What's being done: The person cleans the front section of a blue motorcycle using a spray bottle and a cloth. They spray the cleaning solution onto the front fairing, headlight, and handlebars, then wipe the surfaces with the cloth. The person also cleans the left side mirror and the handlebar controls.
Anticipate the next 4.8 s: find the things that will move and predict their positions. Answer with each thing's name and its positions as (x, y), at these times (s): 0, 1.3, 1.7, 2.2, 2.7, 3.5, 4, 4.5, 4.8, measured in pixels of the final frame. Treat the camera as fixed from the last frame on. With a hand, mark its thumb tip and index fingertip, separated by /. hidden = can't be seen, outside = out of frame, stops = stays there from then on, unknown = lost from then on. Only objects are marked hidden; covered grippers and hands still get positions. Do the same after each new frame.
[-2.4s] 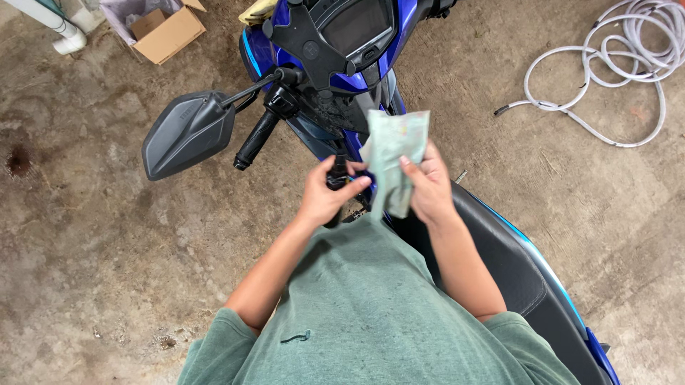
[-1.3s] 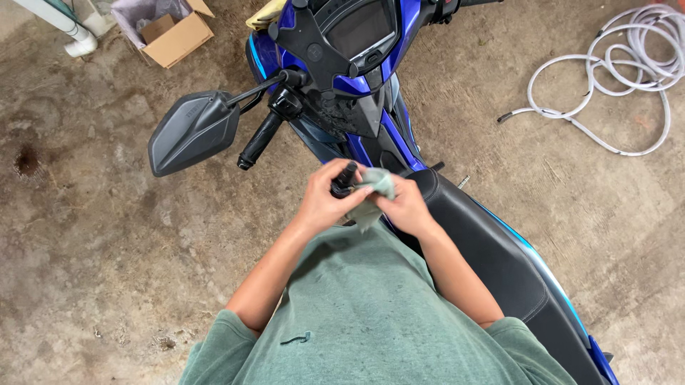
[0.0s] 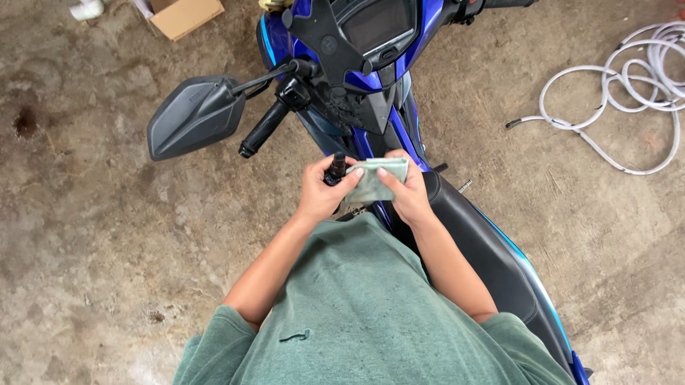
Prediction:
small black spray bottle: (335, 178) (336, 187) (340, 168) (349, 127) (348, 123) (335, 139) (327, 141) stops
pale green cloth: (377, 179) (383, 174) (395, 185) (405, 155) (403, 133) (397, 93) (390, 99) (387, 98) (378, 101)
left hand: (360, 172)/(357, 168) (338, 171)/(331, 139) (357, 155)/(345, 132) (360, 113)/(350, 92) (356, 111)/(348, 98) (345, 134)/(330, 110) (338, 136)/(322, 113) (337, 143)/(318, 112) (337, 141)/(315, 112)
right hand: (379, 171)/(382, 162) (387, 162)/(389, 153) (400, 171)/(403, 163) (413, 141)/(415, 138) (408, 120)/(411, 119) (388, 101)/(395, 85) (374, 119)/(376, 93) (378, 121)/(373, 94) (360, 118)/(355, 102)

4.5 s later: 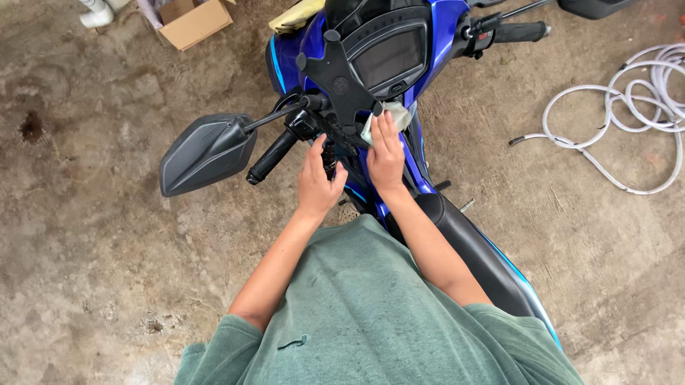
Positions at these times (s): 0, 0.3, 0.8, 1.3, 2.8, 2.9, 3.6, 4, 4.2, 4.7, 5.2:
small black spray bottle: (329, 164) (328, 161) (331, 168) (324, 164) (320, 164) (319, 165) (316, 166) (315, 167) (318, 167) (318, 165) (322, 173)
pale green cloth: (390, 121) (381, 123) (395, 116) (391, 123) (360, 125) (363, 124) (397, 122) (403, 129) (419, 119) (411, 106) (408, 114)
right hand: (380, 142)/(376, 117) (363, 138)/(357, 124) (368, 136)/(361, 125) (370, 137)/(364, 120) (346, 144)/(346, 121) (349, 148)/(348, 124) (383, 128)/(399, 105) (413, 109)/(424, 105) (430, 100)/(436, 96) (392, 125)/(395, 99) (386, 130)/(397, 102)

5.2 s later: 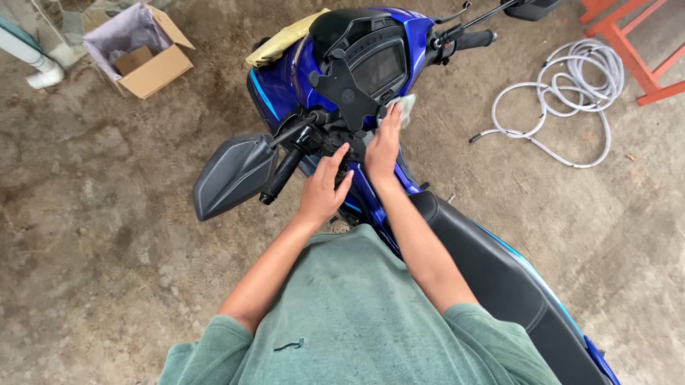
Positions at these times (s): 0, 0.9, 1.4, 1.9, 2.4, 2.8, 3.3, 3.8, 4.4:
small black spray bottle: (341, 173) (332, 173) (337, 172) (334, 176) (327, 198) (327, 180) (330, 173) (323, 180) (323, 182)
pale green cloth: (401, 110) (374, 140) (359, 155) (356, 151) (355, 167) (357, 166) (362, 154) (373, 133) (367, 130)
left hand: (353, 174)/(345, 143) (342, 171)/(329, 146) (344, 172)/(335, 143) (343, 171)/(327, 147) (319, 176)/(315, 146) (342, 178)/(322, 145) (338, 170)/(325, 141) (331, 177)/(316, 151) (331, 179)/(317, 153)
right hand: (382, 129)/(390, 101) (375, 158)/(369, 136) (364, 170)/(361, 146) (361, 166)/(356, 142) (366, 167)/(363, 149) (367, 165)/(364, 150) (368, 158)/(368, 131) (358, 149)/(349, 130) (349, 139)/(342, 119)

